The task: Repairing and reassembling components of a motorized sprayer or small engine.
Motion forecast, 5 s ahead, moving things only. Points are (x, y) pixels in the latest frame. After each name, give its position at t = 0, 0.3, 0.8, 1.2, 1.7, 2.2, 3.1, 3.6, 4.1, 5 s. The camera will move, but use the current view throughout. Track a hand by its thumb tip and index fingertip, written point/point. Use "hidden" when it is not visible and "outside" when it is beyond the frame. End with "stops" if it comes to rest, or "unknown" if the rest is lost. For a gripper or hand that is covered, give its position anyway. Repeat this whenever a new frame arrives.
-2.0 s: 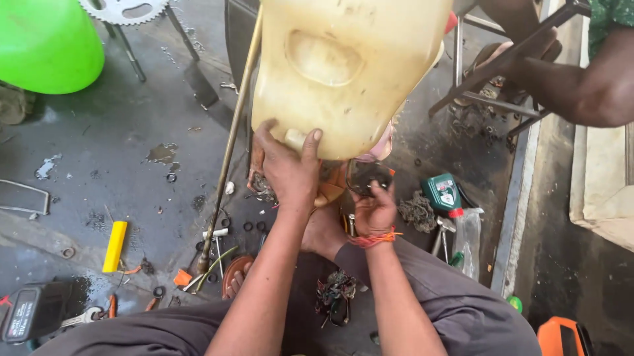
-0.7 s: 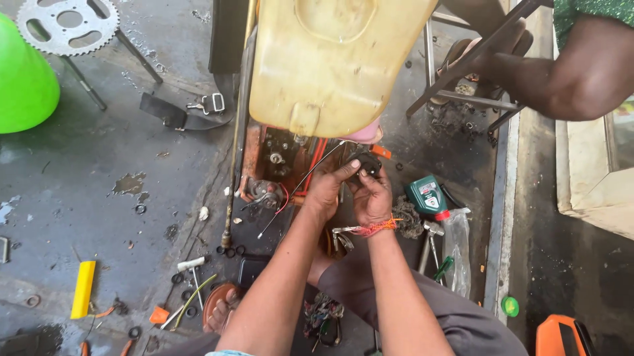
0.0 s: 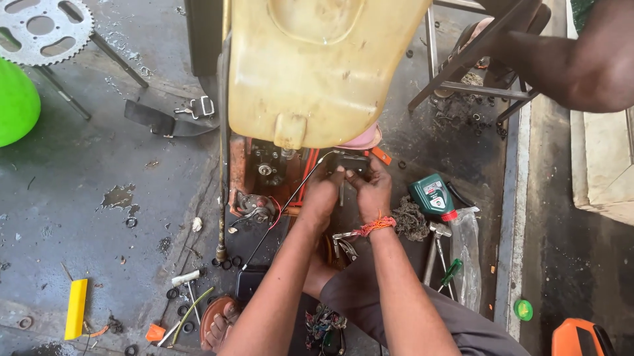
left hand: (341, 168)/(337, 157) (349, 171)/(338, 158) (351, 171)/(335, 157) (344, 171)/(328, 156) (341, 167)/(325, 150) (341, 167)/(326, 152) (343, 166)/(331, 149) (343, 165)/(329, 147) (342, 164)/(328, 144) (340, 153)/(322, 140)
right hand: (347, 172)/(355, 150) (345, 177)/(350, 154) (345, 175)/(351, 154) (344, 172)/(351, 151) (343, 169)/(351, 146) (347, 170)/(352, 146) (347, 170)/(351, 148) (348, 169)/(351, 150) (347, 167)/(353, 142) (355, 154)/(363, 150)

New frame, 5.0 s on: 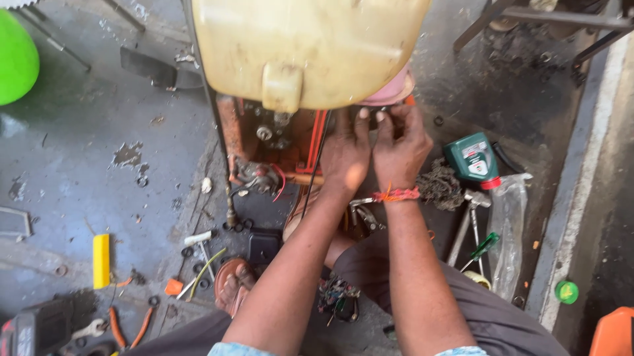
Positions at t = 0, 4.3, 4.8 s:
right hand: (384, 113)/(394, 108) (383, 298)/(393, 285) (511, 337)/(506, 326)

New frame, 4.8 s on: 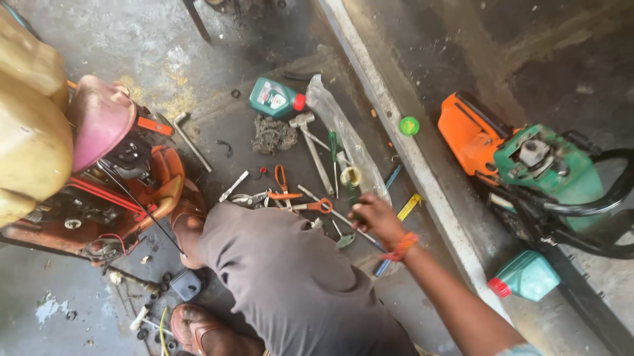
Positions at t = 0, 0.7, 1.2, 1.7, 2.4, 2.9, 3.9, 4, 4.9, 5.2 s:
black carburetor and air filter housing with cable: (129, 155) (129, 155) (151, 179) (162, 174) (184, 145) (196, 128) (185, 115) (184, 120) (168, 160) (164, 164)
green-handled screwdriver: (355, 198) (228, 160) (125, 231) (118, 233) (167, 190) (191, 169) (200, 146) (211, 152) (147, 200) (146, 196)
right hand: (354, 212)/(351, 207) (248, 187)/(251, 172) (135, 243)/(137, 227) (129, 249)/(125, 229) (171, 220)/(159, 207) (210, 176)/(206, 169) (208, 155)/(218, 143) (213, 159)/(221, 148) (143, 198)/(153, 203) (144, 200)/(155, 199)

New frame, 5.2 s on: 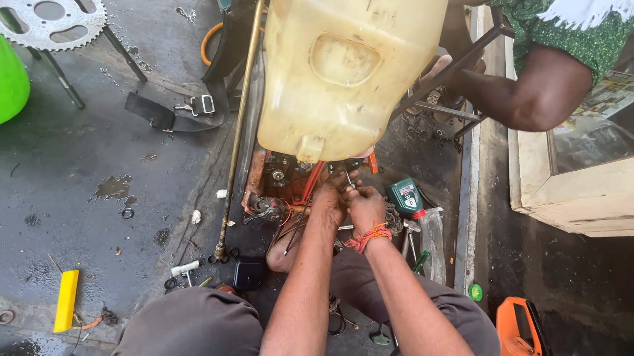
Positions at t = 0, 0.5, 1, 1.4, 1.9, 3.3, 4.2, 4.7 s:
green-handled screwdriver: (351, 185) (351, 189) (354, 199) (354, 196) (361, 188) hidden hidden hidden
left hand: (343, 173)/(345, 168) (341, 172)/(348, 168) (342, 172)/(349, 169) (343, 175)/(351, 171) (346, 177)/(344, 168) (362, 175)/(363, 168) unknown
right hand: (349, 186)/(350, 191) (351, 182)/(348, 190) (350, 180)/(348, 189) (354, 177)/(350, 189) (356, 191)/(364, 194) (389, 172)/(377, 185) (385, 160)/(394, 151) unknown

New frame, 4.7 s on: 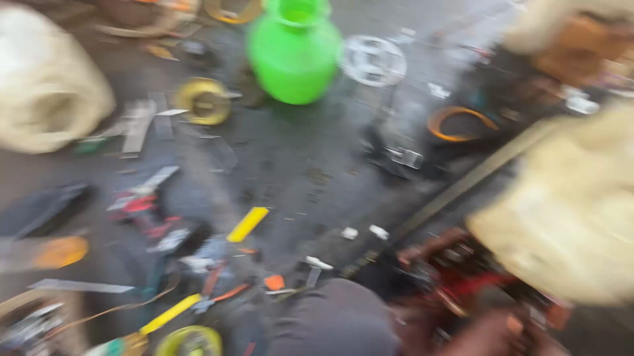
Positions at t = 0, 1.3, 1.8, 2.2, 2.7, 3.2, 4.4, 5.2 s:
left hand: (448, 241)/(448, 234) (502, 300)/(499, 286) (502, 299)/(500, 284) (501, 298)/(499, 285) (500, 295)/(498, 283) stops

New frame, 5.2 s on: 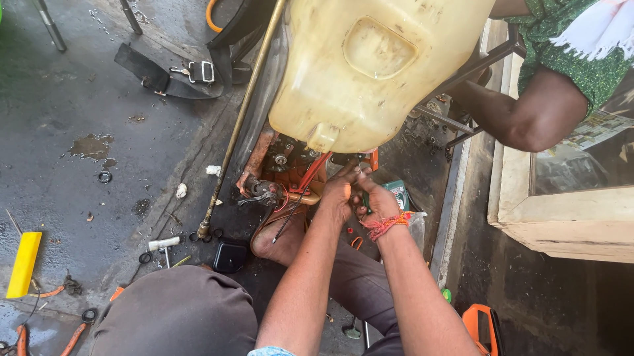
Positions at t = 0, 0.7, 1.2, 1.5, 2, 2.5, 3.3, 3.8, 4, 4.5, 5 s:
left hand: (356, 170)/(355, 159) (357, 169)/(356, 159) (358, 171)/(357, 159) (356, 172)/(356, 161) (356, 170)/(356, 160) (358, 171)/(354, 160) (356, 169)/(354, 161) (343, 169)/(333, 163) (347, 169)/(328, 155) (343, 160)/(330, 160) (340, 163)/(331, 167)
right hand: (364, 174)/(359, 182) (362, 174)/(360, 185) (366, 170)/(362, 186) (362, 185)/(368, 186) (362, 178)/(363, 178) (362, 207)/(372, 190) (353, 192)/(364, 175) (362, 181)/(367, 173) (368, 181)/(368, 177) (361, 185)/(369, 175) (358, 187)/(365, 175)

